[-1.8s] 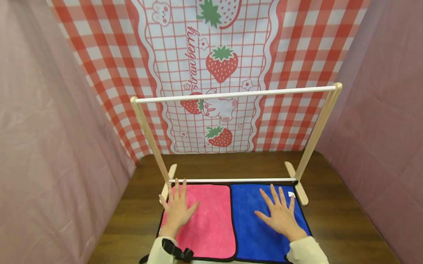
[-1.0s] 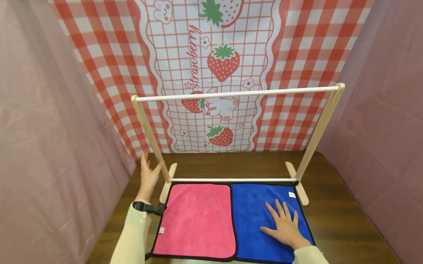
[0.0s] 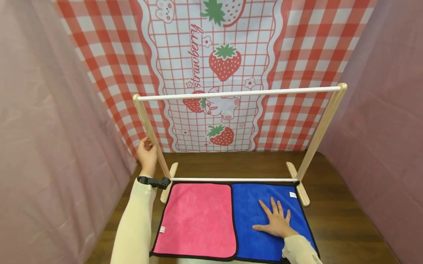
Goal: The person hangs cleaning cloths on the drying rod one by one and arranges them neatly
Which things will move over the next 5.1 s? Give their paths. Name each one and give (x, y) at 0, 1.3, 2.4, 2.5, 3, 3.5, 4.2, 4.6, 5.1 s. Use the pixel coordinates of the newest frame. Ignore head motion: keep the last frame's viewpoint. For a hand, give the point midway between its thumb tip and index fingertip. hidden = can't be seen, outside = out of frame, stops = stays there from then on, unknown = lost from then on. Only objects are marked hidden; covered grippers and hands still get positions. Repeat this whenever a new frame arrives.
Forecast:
blue cleaning cloth: (270, 219) (272, 207) (272, 207) (272, 206) (272, 197) (273, 185) (276, 159) (277, 145) (278, 126)
right hand: (260, 213) (270, 202) (274, 197) (274, 195) (274, 184) (276, 170) (280, 144) (281, 130) (282, 109)

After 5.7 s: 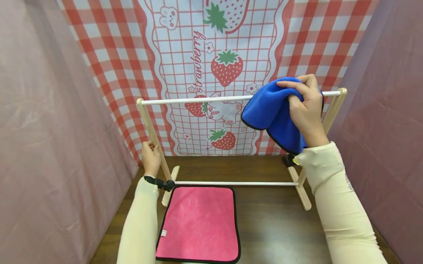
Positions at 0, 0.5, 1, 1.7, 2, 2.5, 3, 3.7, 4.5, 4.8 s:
blue cleaning cloth: (283, 111) (287, 89) (291, 89) (292, 104) (291, 106) stops
left hand: (160, 144) (160, 144) (160, 144) (160, 144) (160, 144) (160, 145) (160, 144) (228, 117) (265, 105) (265, 104)
right hand: (288, 85) (298, 57) (294, 60) (290, 83) (290, 84) stops

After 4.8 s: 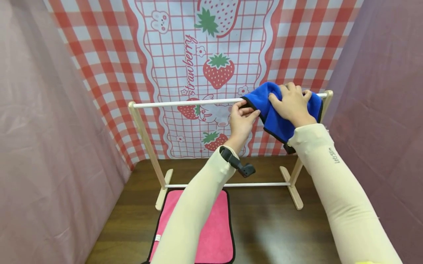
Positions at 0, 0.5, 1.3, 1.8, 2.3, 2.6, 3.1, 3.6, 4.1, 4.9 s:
blue cleaning cloth: (283, 110) (283, 110) (285, 111) (286, 111) (284, 110) (283, 106) (283, 99) (283, 107) (281, 96) (279, 105)
left hand: (256, 106) (256, 104) (255, 101) (253, 99) (245, 95) (239, 93) (237, 87) (237, 88) (232, 82) (232, 84)
right hand: (277, 89) (289, 79) (321, 105) (319, 96) (320, 87) (320, 78) (326, 69) (325, 80) (329, 68) (322, 77)

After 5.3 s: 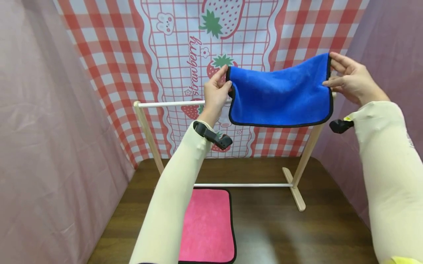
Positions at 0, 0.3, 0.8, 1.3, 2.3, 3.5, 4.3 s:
blue cleaning cloth: (280, 95) (281, 113) stops
left hand: (232, 75) (234, 88) (235, 94) (235, 98) (232, 106) (215, 136) (193, 164)
right hand: (328, 69) (323, 88) (328, 92) (333, 96) (332, 103) (319, 142) (285, 179)

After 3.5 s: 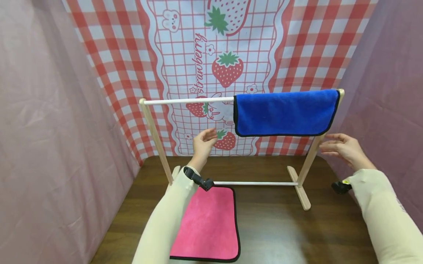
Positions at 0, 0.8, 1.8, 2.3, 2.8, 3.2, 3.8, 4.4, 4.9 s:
pink cleaning cloth: (200, 222) (200, 222) (200, 222) (200, 222) (200, 222) (200, 222) (200, 222) (203, 215) (208, 214)
left hand: (220, 134) (198, 161) (168, 171) (158, 150) (161, 137) stops
right hand: (326, 140) (290, 177) (256, 200) (234, 209) (215, 216) (209, 218) (210, 219) (214, 209) (223, 205)

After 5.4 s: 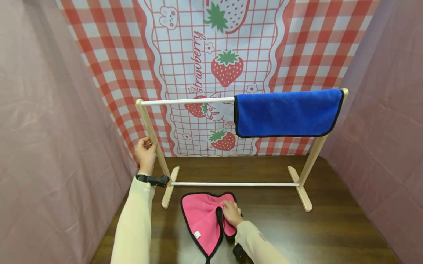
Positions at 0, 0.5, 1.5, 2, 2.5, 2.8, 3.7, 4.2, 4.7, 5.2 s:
pink cleaning cloth: (209, 219) (210, 219) (214, 218) (217, 213) (217, 203) (216, 193) (213, 168) (209, 151) (202, 137) (194, 118)
right hand: (224, 205) (225, 207) (224, 212) (226, 207) (225, 198) (224, 190) (224, 166) (221, 151) (217, 136) (212, 115)

